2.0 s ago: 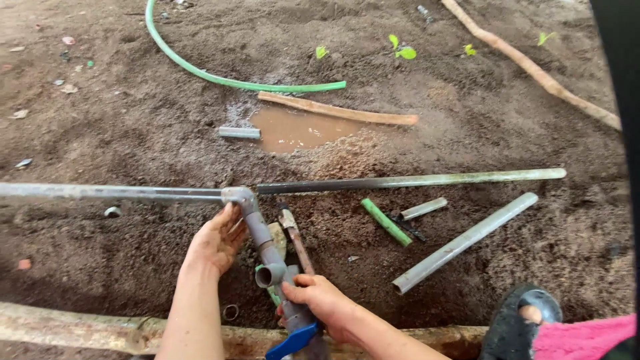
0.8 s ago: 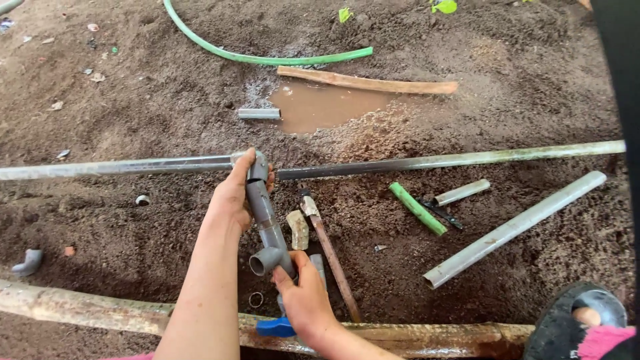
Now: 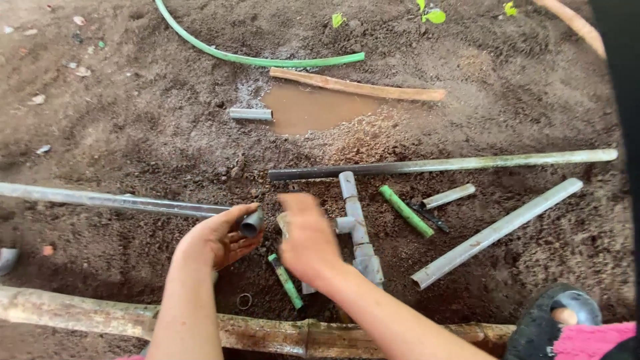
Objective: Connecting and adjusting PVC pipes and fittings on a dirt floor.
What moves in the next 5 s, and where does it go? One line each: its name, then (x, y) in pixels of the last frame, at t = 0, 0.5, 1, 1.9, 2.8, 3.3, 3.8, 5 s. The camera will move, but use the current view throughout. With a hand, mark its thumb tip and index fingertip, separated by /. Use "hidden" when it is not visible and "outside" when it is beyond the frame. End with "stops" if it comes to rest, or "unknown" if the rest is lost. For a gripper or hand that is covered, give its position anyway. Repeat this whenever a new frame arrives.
long gray PVC pipe: (118, 201) (115, 198) (113, 199) (112, 196) (120, 194) (121, 192) (102, 199) (102, 199)
gray PVC elbow fitting: (251, 222) (250, 217) (232, 218) (237, 216) (255, 210) (267, 211) (267, 203) (267, 203)
left hand: (253, 203)/(248, 222) (177, 182)/(199, 215) (155, 204)/(178, 206) (194, 186)/(186, 204) (163, 213)/(196, 186) (197, 207)/(185, 208) (306, 110)/(297, 93) unknown
right hand: (302, 238)/(284, 195) (257, 233)/(249, 202) (218, 237)/(230, 237) (221, 212)/(230, 221) (247, 204)/(255, 218) (265, 207)/(284, 200) (310, 190)/(308, 166) (302, 108)/(309, 93)

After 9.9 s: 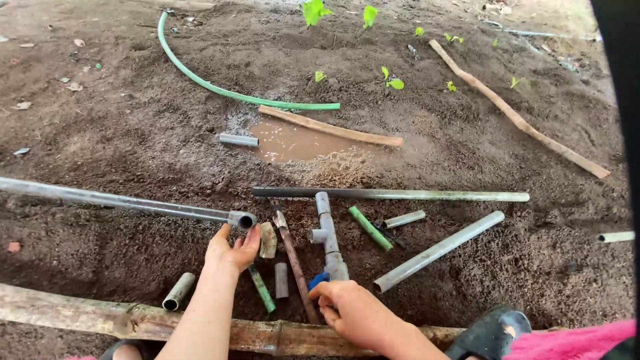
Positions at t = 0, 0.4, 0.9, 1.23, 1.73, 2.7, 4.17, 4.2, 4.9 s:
long gray PVC pipe: (116, 201) (88, 197) (35, 188) (22, 189) (34, 201) (49, 200) (87, 211) stops
gray PVC elbow fitting: (242, 220) (232, 219) (234, 228) (230, 226) (214, 239) (254, 210) (372, 281) (372, 283) (377, 313)
left hand: (227, 226)/(242, 235) (225, 222)/(240, 215) (228, 229)/(233, 226) (184, 237)/(194, 232) (157, 208)/(181, 222) (188, 215)/(176, 231) (175, 224)/(180, 221) (176, 224)/(180, 221) (165, 225)/(174, 220)
right hand: (329, 311)/(315, 301) (308, 271)/(296, 261) (237, 246)/(253, 221) (230, 243)/(252, 227) (214, 252)/(245, 258) (273, 207)/(273, 222) (378, 294)/(382, 297) (378, 296)/(382, 298) (385, 325)/(392, 323)

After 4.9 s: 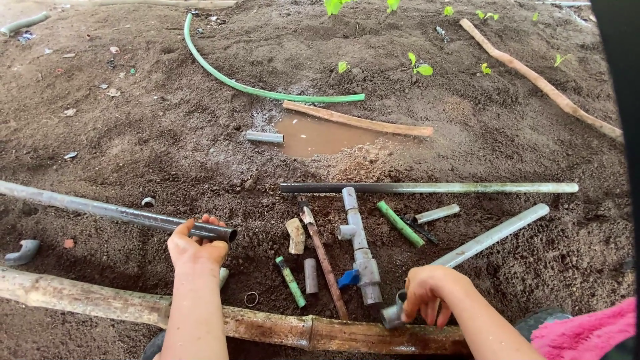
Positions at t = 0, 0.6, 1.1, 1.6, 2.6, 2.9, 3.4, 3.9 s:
long gray PVC pipe: (118, 212) (112, 207) (117, 208) (119, 206) (112, 203) (112, 196) (122, 206) (118, 206)
PVC valve and tee assembly with blue handle: (360, 246) (361, 244) (377, 219) (319, 233) (296, 247) (292, 238) (290, 225) (291, 234)
gray PVC elbow fitting: (396, 312) (377, 305) stops
left hand: (189, 225)/(198, 219) (191, 218)/(204, 215) (198, 216)/(210, 215) (198, 215)/(212, 214) (190, 209)/(202, 204) (186, 201)/(196, 195) (190, 209)/(203, 208) (189, 208)/(202, 209)
right hand: (408, 322)/(416, 319) (364, 292)/(385, 288) (395, 227)/(371, 232) (356, 281)/(346, 262) (335, 286)/(337, 253) (329, 270)/(338, 241) (341, 249)/(348, 234) (333, 265)/(347, 251)

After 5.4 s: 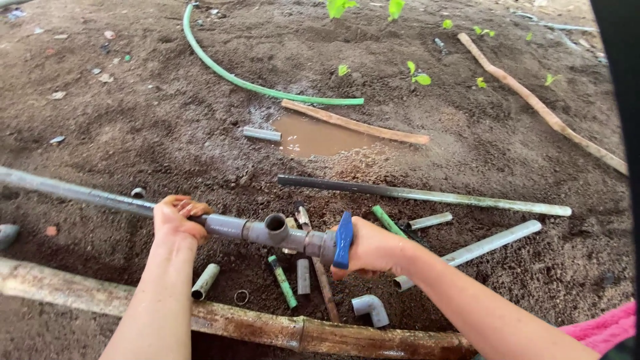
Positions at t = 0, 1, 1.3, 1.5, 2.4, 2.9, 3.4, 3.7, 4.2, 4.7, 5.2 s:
long gray PVC pipe: (105, 199) (109, 193) (99, 188) (103, 194) (211, 180) (233, 173) (228, 164) stops
PVC valve and tee assembly with blue handle: (282, 236) (283, 229) (290, 223) (301, 228) (300, 201) (303, 188) (305, 183) stops
medium-length light gray PVC pipe: (470, 253) (470, 253) (470, 253) (470, 253) (470, 253) (470, 253) (460, 239) (457, 243) (466, 249) (466, 243) (461, 237)
left hand: (184, 200)/(169, 213) (186, 190)/(176, 202) (197, 197)/(222, 209) (264, 199)/(277, 214) (282, 194)/(288, 197) (271, 168)/(280, 188) (332, 223)/(337, 226) (363, 290)/(366, 281) (380, 318)/(380, 305) (360, 292)/(369, 282) (400, 285)/(396, 269)
right hand: (331, 273)/(332, 262) (327, 258)/(328, 240) (327, 262)/(337, 235) (330, 260)/(344, 230) (378, 267)/(374, 255) (386, 267)/(383, 254) (389, 269)/(397, 263) (413, 267)/(404, 277) (412, 278)/(409, 284) (414, 271)/(426, 277) (400, 261)/(407, 268)

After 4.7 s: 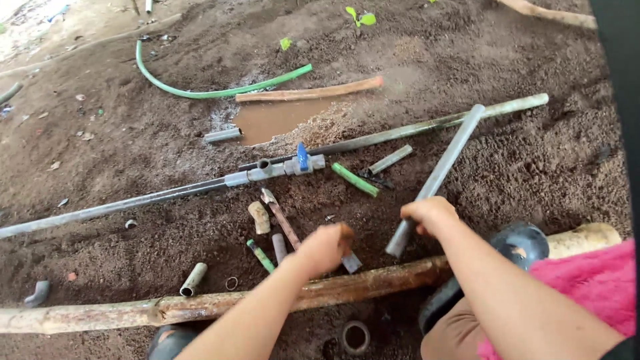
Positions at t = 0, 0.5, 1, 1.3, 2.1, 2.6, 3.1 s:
medium-length light gray PVC pipe: (437, 178) (420, 173) (437, 165) (444, 184) (426, 146) (417, 140) (413, 148)
left hand: (345, 251)/(354, 240) (385, 236)/(381, 222) (378, 221)/(378, 211) (363, 224)/(367, 211) (334, 203)/(332, 191) (328, 205)/(330, 192) (329, 206)/(334, 195)
right hand: (402, 220)/(420, 223) (381, 213)/(392, 219) (427, 176)/(434, 189) (442, 179)/(450, 191) (414, 143)/(428, 151) (412, 137)/(419, 143) (413, 146)/(409, 157)

